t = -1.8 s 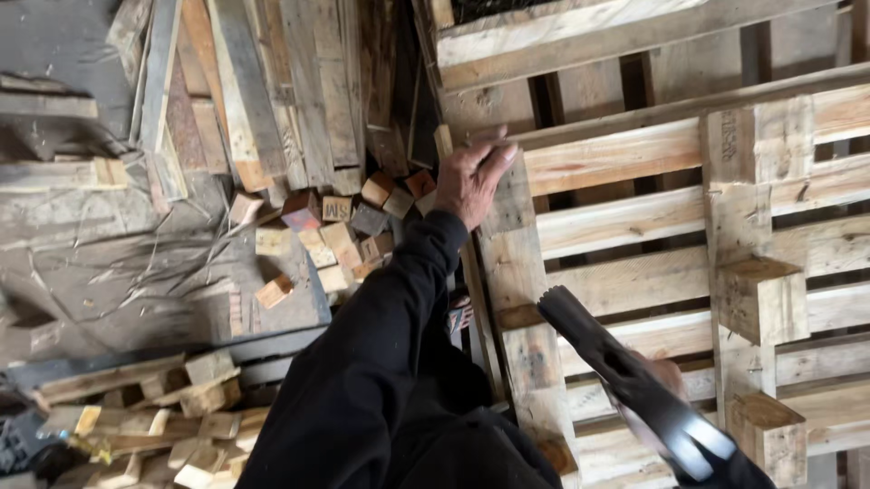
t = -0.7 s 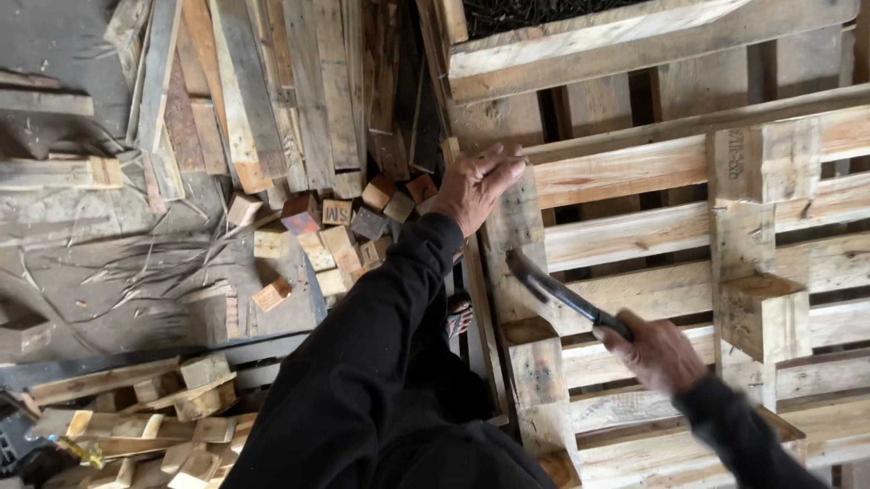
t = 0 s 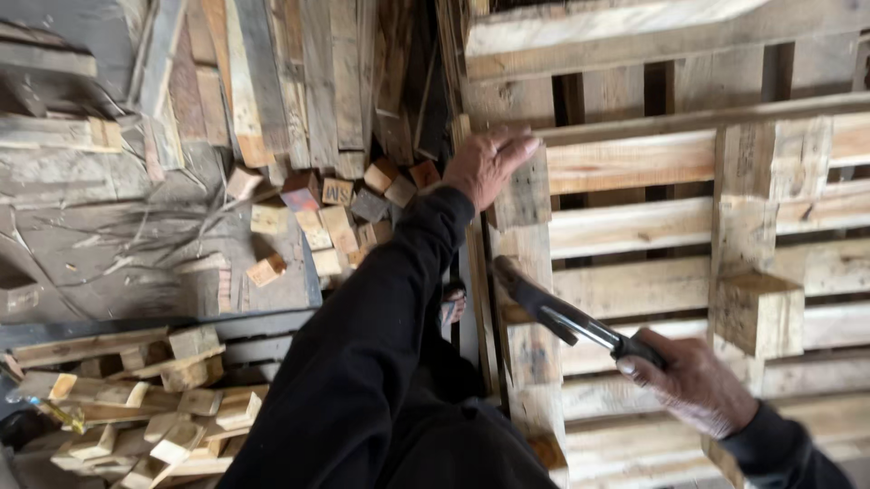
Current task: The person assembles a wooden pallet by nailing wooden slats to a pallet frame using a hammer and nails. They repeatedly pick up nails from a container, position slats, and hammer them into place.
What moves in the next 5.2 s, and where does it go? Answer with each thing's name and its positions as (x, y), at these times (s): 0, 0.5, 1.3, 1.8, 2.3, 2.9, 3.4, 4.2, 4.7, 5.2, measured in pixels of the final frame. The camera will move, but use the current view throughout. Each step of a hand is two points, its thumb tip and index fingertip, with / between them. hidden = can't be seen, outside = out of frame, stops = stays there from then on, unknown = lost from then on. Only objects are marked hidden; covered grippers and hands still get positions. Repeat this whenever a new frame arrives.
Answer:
claw hammer with black handle: (578, 323) (617, 297) (605, 307) (589, 324) (604, 452) (500, 457) (447, 457) outside outside (436, 439)
left hand: (536, 143)/(534, 152) (465, 328)/(462, 324) (556, 379)/(506, 329) (546, 368)/(496, 353) (576, 389)/(562, 365) (565, 395)/(546, 380) (553, 388)/(529, 374) (553, 380)/(530, 362) (548, 374)/(529, 357) (559, 376)/(549, 355)
right hand: (629, 366)/(618, 360) (673, 343)/(654, 325) (648, 338)/(661, 339) (623, 380)/(604, 360) outside (468, 481)/(451, 483) (415, 474)/(403, 474) outside outside (410, 471)/(395, 458)

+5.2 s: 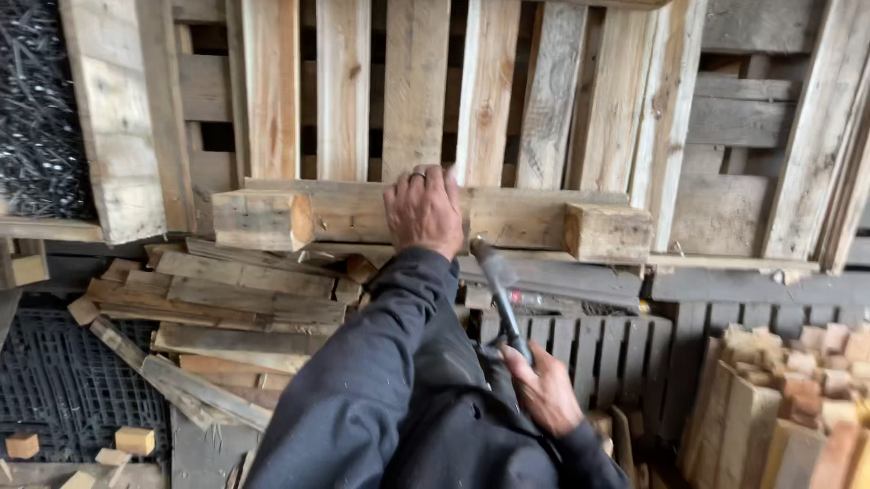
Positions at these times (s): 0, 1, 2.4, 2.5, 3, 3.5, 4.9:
claw hammer with black handle: (506, 312) (542, 302) (565, 307) (504, 273) (509, 289) (542, 298) (592, 306)
left hand: (452, 171)/(438, 173) (439, 166)/(431, 162) (423, 165)/(414, 145) (427, 165)/(420, 144) (429, 168)/(424, 151) (432, 176)/(427, 160) (473, 189)/(467, 171)
right hand: (518, 354)/(510, 359) (519, 333)/(521, 338) (510, 318)/(511, 315) (508, 315)/(511, 324) (509, 336)/(516, 345) (546, 347)/(568, 341) (576, 345)/(559, 363)

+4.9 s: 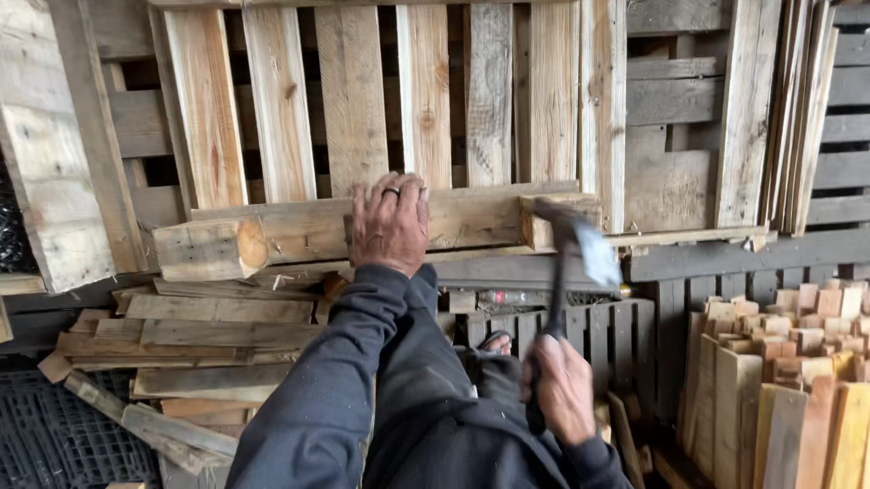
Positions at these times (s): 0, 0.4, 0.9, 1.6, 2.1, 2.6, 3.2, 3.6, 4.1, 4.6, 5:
claw hammer with black handle: (557, 299) (533, 285) (529, 299) (466, 54) (465, 40) (371, 12) (281, 118) stops
left hand: (422, 196)/(415, 178) (418, 193)/(409, 171) (412, 188)/(405, 167) (415, 189)/(412, 170) (397, 161)/(391, 149) (394, 158)/(380, 143) (350, 153)/(342, 152) (343, 158)/(307, 135) (325, 391)/(316, 389) (272, 341)/(270, 346) (247, 338)/(256, 335)
right hand: (544, 340)/(532, 360) (534, 321)/(519, 345) (524, 333)/(520, 349) (526, 118)/(542, 104) (512, 70)/(513, 38) (424, 70)/(409, 24) (294, 185)/(275, 168) (299, 155)/(271, 127) (325, 357)/(321, 355) (276, 349)/(286, 349) (292, 303)/(299, 310)

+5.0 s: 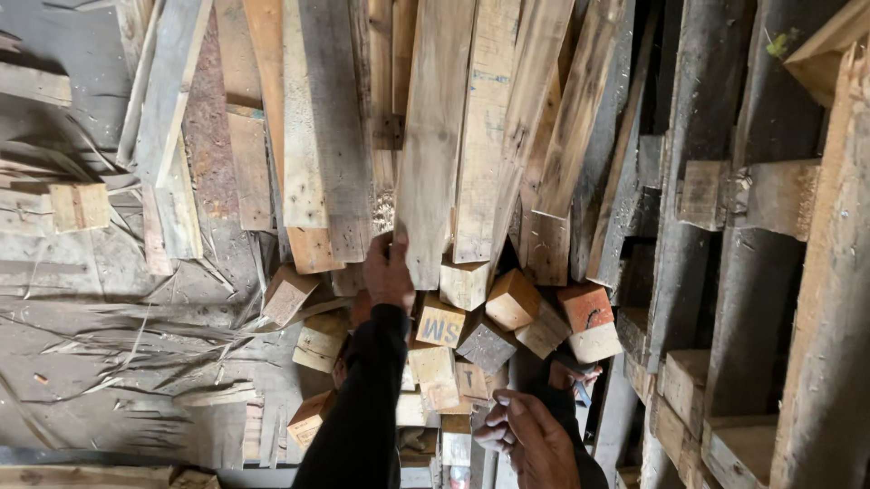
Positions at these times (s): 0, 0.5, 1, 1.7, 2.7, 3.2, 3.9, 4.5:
grey weathered wooden slat: (432, 136) (386, 111) (419, 83) stops
knotty tan wooden slat: hidden (444, 97) (459, 114) (479, 118) (506, 182) outside hidden hidden
wide pale wooden slat: (485, 122) (485, 122) (485, 122) (485, 122) (556, 120) outside hidden outside
left hand: (403, 229)/(401, 230) (404, 197)/(371, 186) (459, 206)/(450, 204) (500, 214)/(450, 192) (530, 347)/(520, 325) outside unknown
right hand: (514, 390)/(488, 384) (515, 398)/(491, 394) (540, 396)/(512, 392) (528, 395)/(501, 393) (607, 376)/(568, 368) outside unknown

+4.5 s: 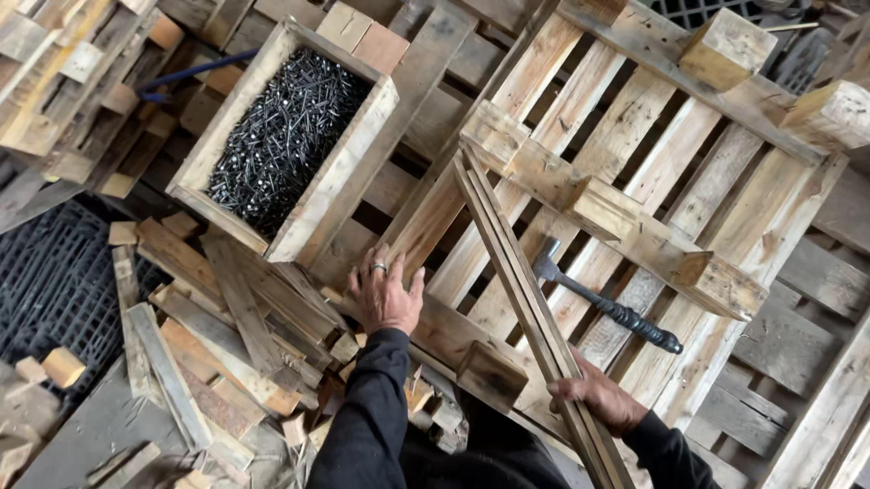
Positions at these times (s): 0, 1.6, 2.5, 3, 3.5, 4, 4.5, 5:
knotty tan wooden slat: (533, 306) (659, 135) (650, 196) stops
wide pale wooden slat: (527, 315) (530, 313) (560, 288) (553, 295) (570, 282) (603, 225) (613, 225) (618, 233)
narrow grey-beige wooden slat: (519, 322) (506, 311) (470, 302) (481, 349) stops
left hand: (420, 271)/(400, 254) (513, 272)/(526, 273) (478, 306)/(470, 306) (503, 304)/(530, 254) (532, 258)/(530, 247) (640, 317)/(682, 257) (655, 322)/(695, 265) (657, 326)/(695, 276)
right hand: (565, 384)/(562, 337) (598, 320)/(609, 272) (578, 381)/(586, 343) (678, 377)/(696, 361) (751, 387)/(737, 385) (740, 354)/(733, 345) (719, 347)/(714, 337) (712, 353)/(709, 345)

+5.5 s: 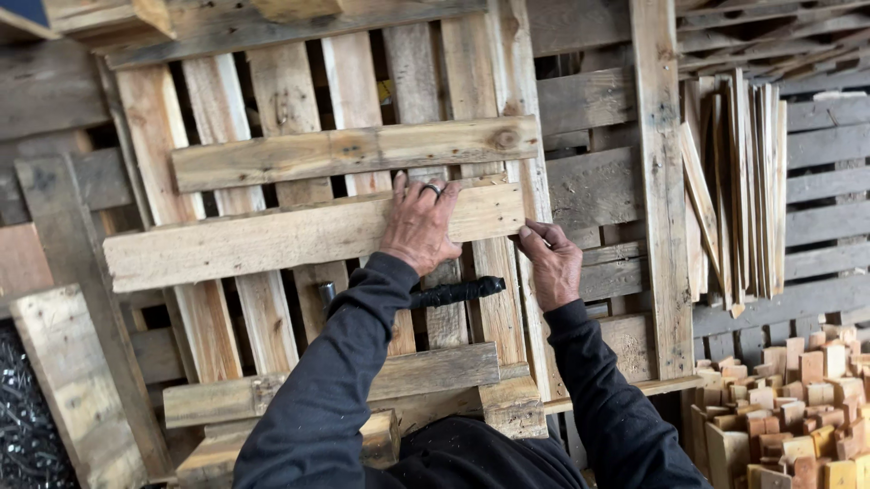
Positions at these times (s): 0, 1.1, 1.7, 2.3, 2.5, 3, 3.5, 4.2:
wide pale wooden slat: (315, 235) outside stops
left hand: (458, 252)/(455, 181) (88, 430)/(70, 422) (23, 428)/(1, 431) outside outside outside outside outside
right hand: (526, 231)/(523, 221) (131, 401)/(118, 396) (47, 386)/(11, 373) (31, 359)/(22, 348) outside outside (27, 401)/(11, 389) outside

